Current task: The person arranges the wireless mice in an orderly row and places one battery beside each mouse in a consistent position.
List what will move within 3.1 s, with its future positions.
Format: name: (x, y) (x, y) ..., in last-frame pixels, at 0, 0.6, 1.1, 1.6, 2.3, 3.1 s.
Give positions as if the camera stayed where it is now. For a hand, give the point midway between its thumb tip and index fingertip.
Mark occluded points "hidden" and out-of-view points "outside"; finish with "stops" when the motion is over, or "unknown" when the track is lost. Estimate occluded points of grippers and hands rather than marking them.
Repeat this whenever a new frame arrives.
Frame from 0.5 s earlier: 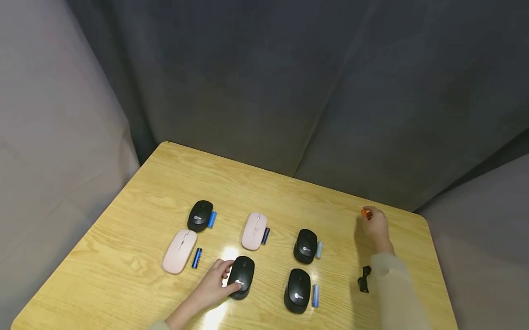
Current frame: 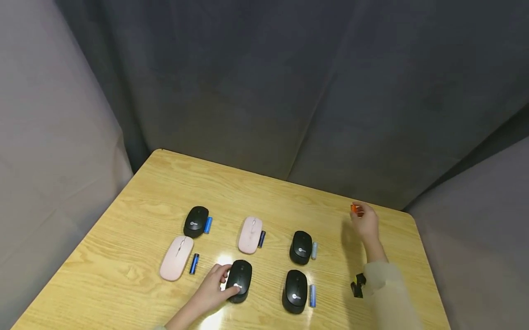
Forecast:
orange battery: (355, 209) (328, 217) (298, 236) (273, 257) (258, 279) (256, 282)
right hand: (358, 206) (335, 212) (305, 230) (281, 250) (266, 271) (263, 276)

